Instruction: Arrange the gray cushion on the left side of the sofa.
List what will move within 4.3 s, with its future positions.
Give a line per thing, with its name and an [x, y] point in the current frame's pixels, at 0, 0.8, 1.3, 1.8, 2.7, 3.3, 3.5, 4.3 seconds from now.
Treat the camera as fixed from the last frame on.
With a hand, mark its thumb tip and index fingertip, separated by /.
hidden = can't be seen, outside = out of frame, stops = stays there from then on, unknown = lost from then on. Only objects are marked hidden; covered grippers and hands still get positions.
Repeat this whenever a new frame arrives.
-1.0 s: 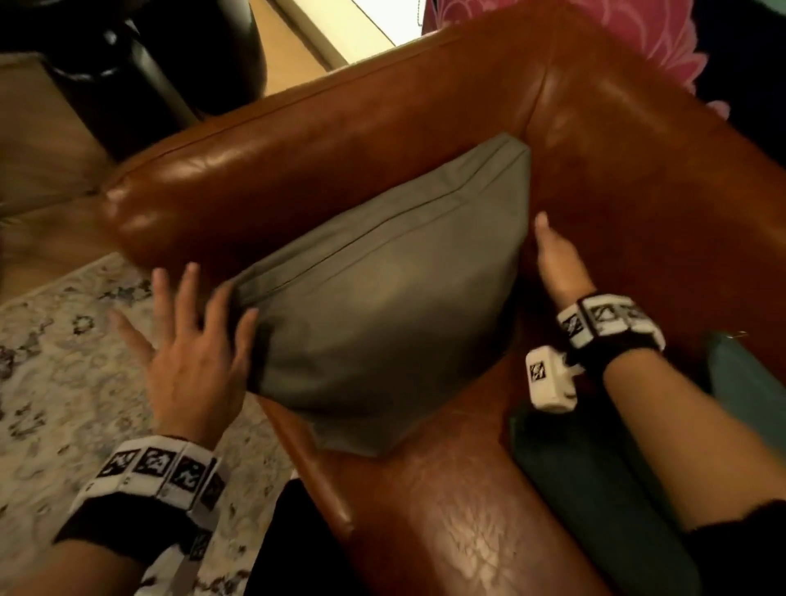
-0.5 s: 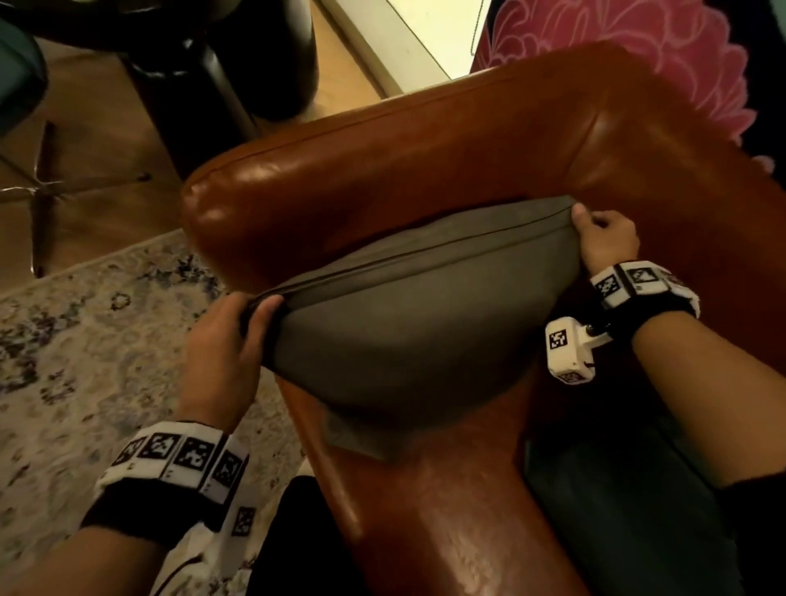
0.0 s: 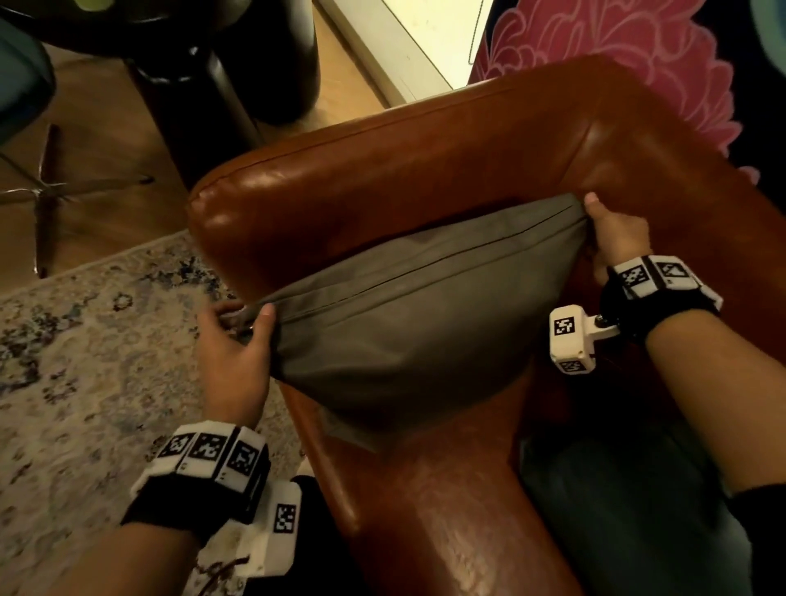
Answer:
gray cushion: [420, 313] [421, 314] [414, 322] [405, 329] [410, 325] [414, 324] [420, 317] [426, 324]
left hand: [266, 303]/[244, 303] [242, 318]/[254, 350] [236, 316]/[247, 349] [276, 349]/[263, 344] [259, 341]/[281, 352] [248, 334]/[265, 338] [221, 305]/[253, 321] [236, 324]/[263, 344]
right hand: [579, 194]/[584, 211] [320, 371]/[306, 324] [558, 210]/[581, 205] [453, 300]/[460, 254] [563, 253]/[567, 272] [569, 212]/[562, 238] [570, 173]/[563, 216] [585, 199]/[579, 233]

